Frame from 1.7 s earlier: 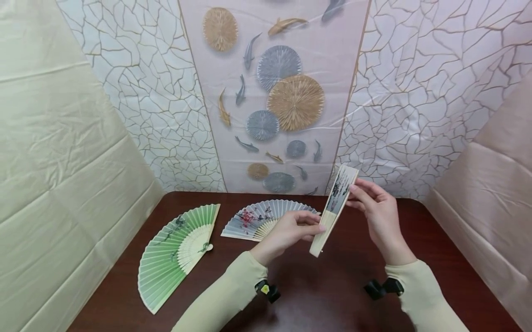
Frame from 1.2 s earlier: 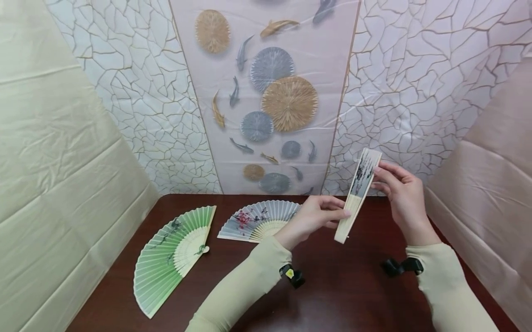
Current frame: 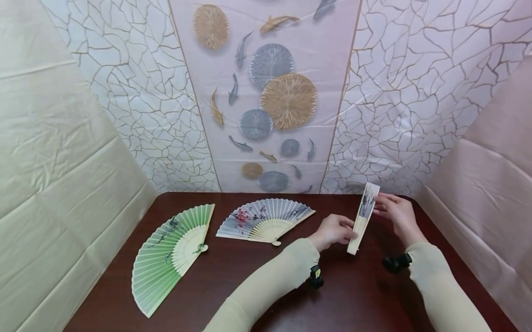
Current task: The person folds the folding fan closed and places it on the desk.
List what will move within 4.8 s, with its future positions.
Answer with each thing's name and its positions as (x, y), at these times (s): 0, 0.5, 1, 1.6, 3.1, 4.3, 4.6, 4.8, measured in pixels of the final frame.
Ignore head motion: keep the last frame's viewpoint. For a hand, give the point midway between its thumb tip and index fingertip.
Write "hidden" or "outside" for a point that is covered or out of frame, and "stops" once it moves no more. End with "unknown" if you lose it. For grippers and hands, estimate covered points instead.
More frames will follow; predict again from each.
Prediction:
white folding fan with black ink painting: (363, 218) (363, 229) (361, 234) (360, 239) (361, 245) stops
left hand: (361, 231) (361, 242) (359, 246) (359, 249) (361, 252) (328, 217) (299, 208) (279, 205)
right hand: (378, 195) (378, 207) (376, 212) (377, 218) (378, 226) (374, 213) (360, 209) (350, 208)

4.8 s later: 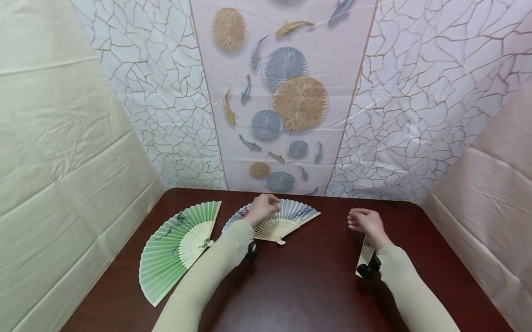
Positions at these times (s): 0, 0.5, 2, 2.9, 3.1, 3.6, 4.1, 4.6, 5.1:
grey-white folding fan with red blossoms: (274, 220) (274, 220) (274, 220) (279, 220) (281, 218) (284, 207) (290, 183) (298, 160) (302, 149)
left hand: (285, 205) (246, 204) (236, 217) (239, 221) (239, 222) (239, 216) (238, 195) (234, 175) (229, 165)
right hand: (355, 211) (339, 214) (301, 225) (302, 228) (304, 227) (307, 218) (314, 198) (324, 182) (330, 177)

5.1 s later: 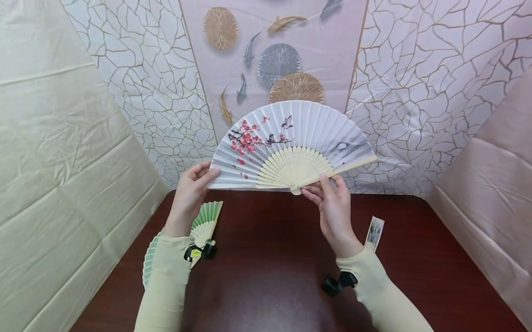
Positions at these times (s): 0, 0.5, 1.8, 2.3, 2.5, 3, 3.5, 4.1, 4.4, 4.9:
grey-white folding fan with red blossoms: (293, 148) (293, 144) (281, 154) (280, 155) (281, 157) (281, 163) (281, 164) (281, 165) (281, 167) (283, 170)
left hand: (225, 165) (229, 165) (232, 178) (233, 174) (233, 175) (234, 177) (235, 176) (236, 176) (237, 176) (241, 178)
right hand: (326, 174) (327, 176) (318, 188) (315, 188) (315, 190) (315, 195) stops

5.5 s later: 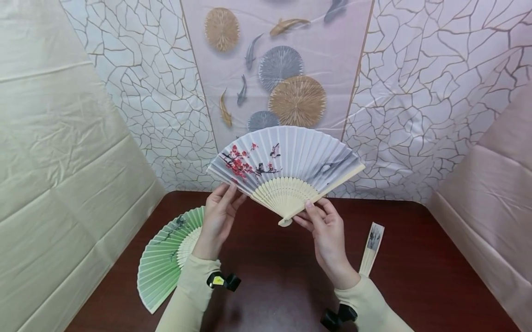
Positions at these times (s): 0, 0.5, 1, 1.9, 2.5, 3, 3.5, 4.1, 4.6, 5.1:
grey-white folding fan with red blossoms: (285, 173) (286, 173) (286, 177) (284, 181) (284, 183) (282, 186) (281, 189) (279, 195) (279, 198) (277, 201)
left hand: (243, 181) (245, 178) (248, 179) (249, 181) (251, 183) (254, 183) (255, 185) (258, 188) (261, 190) (262, 191)
right hand: (311, 201) (312, 199) (309, 201) (306, 204) (303, 204) (301, 206) (300, 209) (296, 211) (294, 214) (290, 215)

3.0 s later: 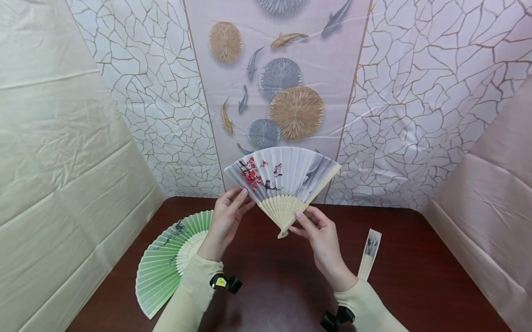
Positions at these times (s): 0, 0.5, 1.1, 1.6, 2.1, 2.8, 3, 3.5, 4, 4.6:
grey-white folding fan with red blossoms: (282, 190) (281, 193) (279, 199) (278, 203) (276, 206) (277, 209) (276, 210) stops
left hand: (254, 188) (255, 189) (258, 192) (261, 195) (261, 195) (265, 198) (265, 198) (264, 198) (264, 199) (268, 200)
right hand: (300, 210) (299, 213) (295, 215) (293, 218) (289, 219) (287, 222) (287, 223) (284, 223) stops

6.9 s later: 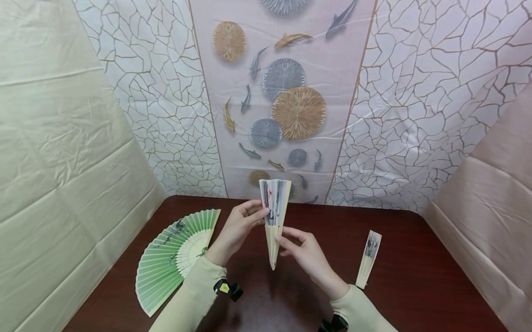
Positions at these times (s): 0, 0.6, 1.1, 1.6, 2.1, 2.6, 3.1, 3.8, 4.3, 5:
grey-white folding fan with red blossoms: (274, 222) (273, 225) (278, 227) (278, 229) (278, 230) (278, 230) (275, 232) (275, 219) (280, 207) (284, 218)
left hand: (274, 207) (274, 207) (278, 210) (282, 211) (282, 211) (282, 211) (280, 212) (279, 200) (282, 188) (286, 201)
right hand: (280, 231) (278, 234) (276, 242) (276, 248) (275, 248) (276, 248) (272, 250) (277, 246) (284, 231) (291, 235)

